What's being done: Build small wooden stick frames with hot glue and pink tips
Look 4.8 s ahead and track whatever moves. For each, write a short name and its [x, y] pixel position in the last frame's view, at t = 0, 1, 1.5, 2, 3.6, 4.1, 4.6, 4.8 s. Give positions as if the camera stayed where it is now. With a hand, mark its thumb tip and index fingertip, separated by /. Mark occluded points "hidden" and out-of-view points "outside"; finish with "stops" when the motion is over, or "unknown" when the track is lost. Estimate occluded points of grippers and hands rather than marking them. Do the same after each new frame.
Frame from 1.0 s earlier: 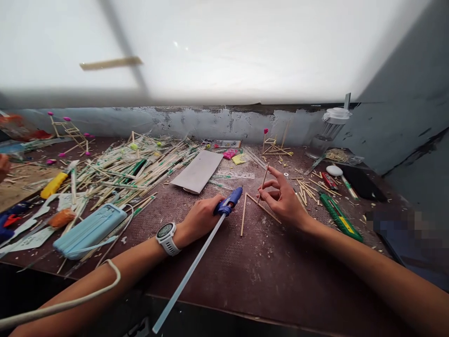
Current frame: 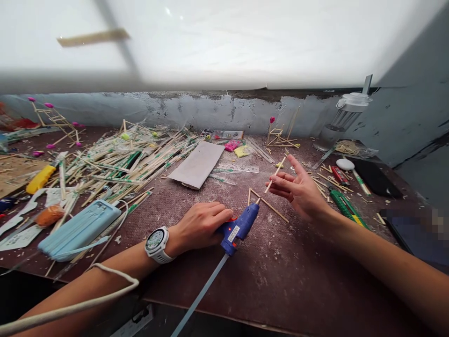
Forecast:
thin wooden stick: [275, 175] [273, 183] [280, 189] stops
right hand: [272, 178]/[285, 155] [273, 176]/[282, 157] [301, 169]/[299, 168] [319, 194]/[326, 195] [323, 188]/[328, 191] [319, 183]/[314, 184] [317, 183]/[311, 184] [310, 180]/[310, 182]

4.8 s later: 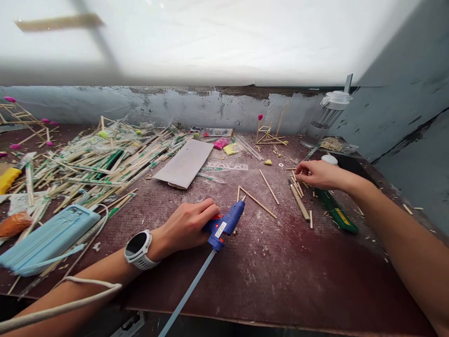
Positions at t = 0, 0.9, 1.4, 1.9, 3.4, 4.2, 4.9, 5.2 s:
thin wooden stick: [269, 186] [266, 175] [279, 157] [272, 179] [272, 179] [270, 178] [271, 169] [265, 178]
right hand: [296, 177]/[297, 178] [274, 182]/[273, 183] [280, 160]/[285, 161] [299, 184]/[305, 187] [295, 176]/[292, 172] [275, 183]/[279, 185] [274, 171]/[268, 174] [272, 177]/[262, 179]

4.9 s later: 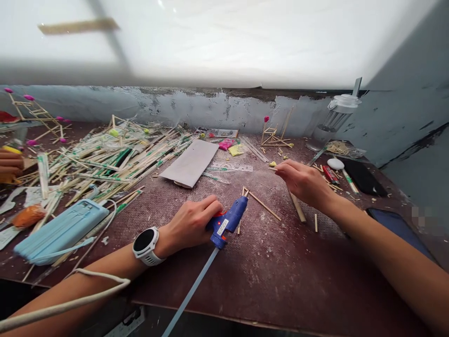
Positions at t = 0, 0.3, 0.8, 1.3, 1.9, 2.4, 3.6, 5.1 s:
blue hot glue gun: [228, 222] [226, 229] [226, 230] [229, 235] stops
thin wooden stick: [276, 170] [271, 179] [274, 168] [271, 174] stops
left hand: [216, 217]/[217, 218] [216, 220]/[218, 222] [216, 220]/[219, 224] [217, 221]/[218, 229] [217, 220]/[215, 230] [216, 219]/[213, 231] [216, 219]/[212, 232] [217, 219]/[210, 234]
right hand: [279, 173]/[273, 176] [277, 178]/[267, 181] [267, 178]/[265, 176] [264, 181]/[268, 182] stops

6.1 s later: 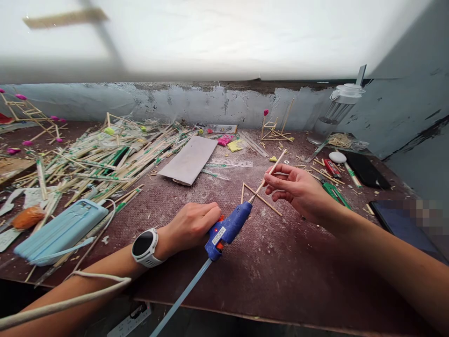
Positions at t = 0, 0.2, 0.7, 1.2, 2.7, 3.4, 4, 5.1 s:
blue hot glue gun: [228, 230] [228, 231] [227, 210] [192, 181] [162, 188] stops
thin wooden stick: [270, 173] [270, 173] [275, 166] [284, 158] [276, 168] [248, 156] [243, 162] [244, 163]
left hand: [217, 216]/[211, 229] [218, 215]/[211, 229] [215, 209]/[217, 208] [185, 188]/[183, 181] [246, 178]/[239, 180] [251, 174]/[247, 174] [246, 177]/[242, 178] [246, 177]/[244, 178]
right hand: [262, 177]/[267, 179] [263, 177]/[268, 179] [267, 171]/[273, 173] [274, 160]/[281, 164] [266, 172]/[268, 173] [255, 193]/[257, 189] [258, 195]/[260, 199] [258, 195]/[260, 200]

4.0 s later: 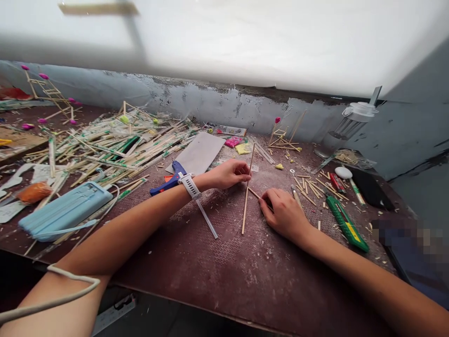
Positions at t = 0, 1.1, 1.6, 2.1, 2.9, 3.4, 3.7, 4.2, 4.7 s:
right hand: [261, 199]/[262, 204] [261, 199]/[263, 204] [261, 199]/[263, 205] [261, 199]/[263, 205] [245, 218]/[243, 198] [240, 226]/[242, 200] stops

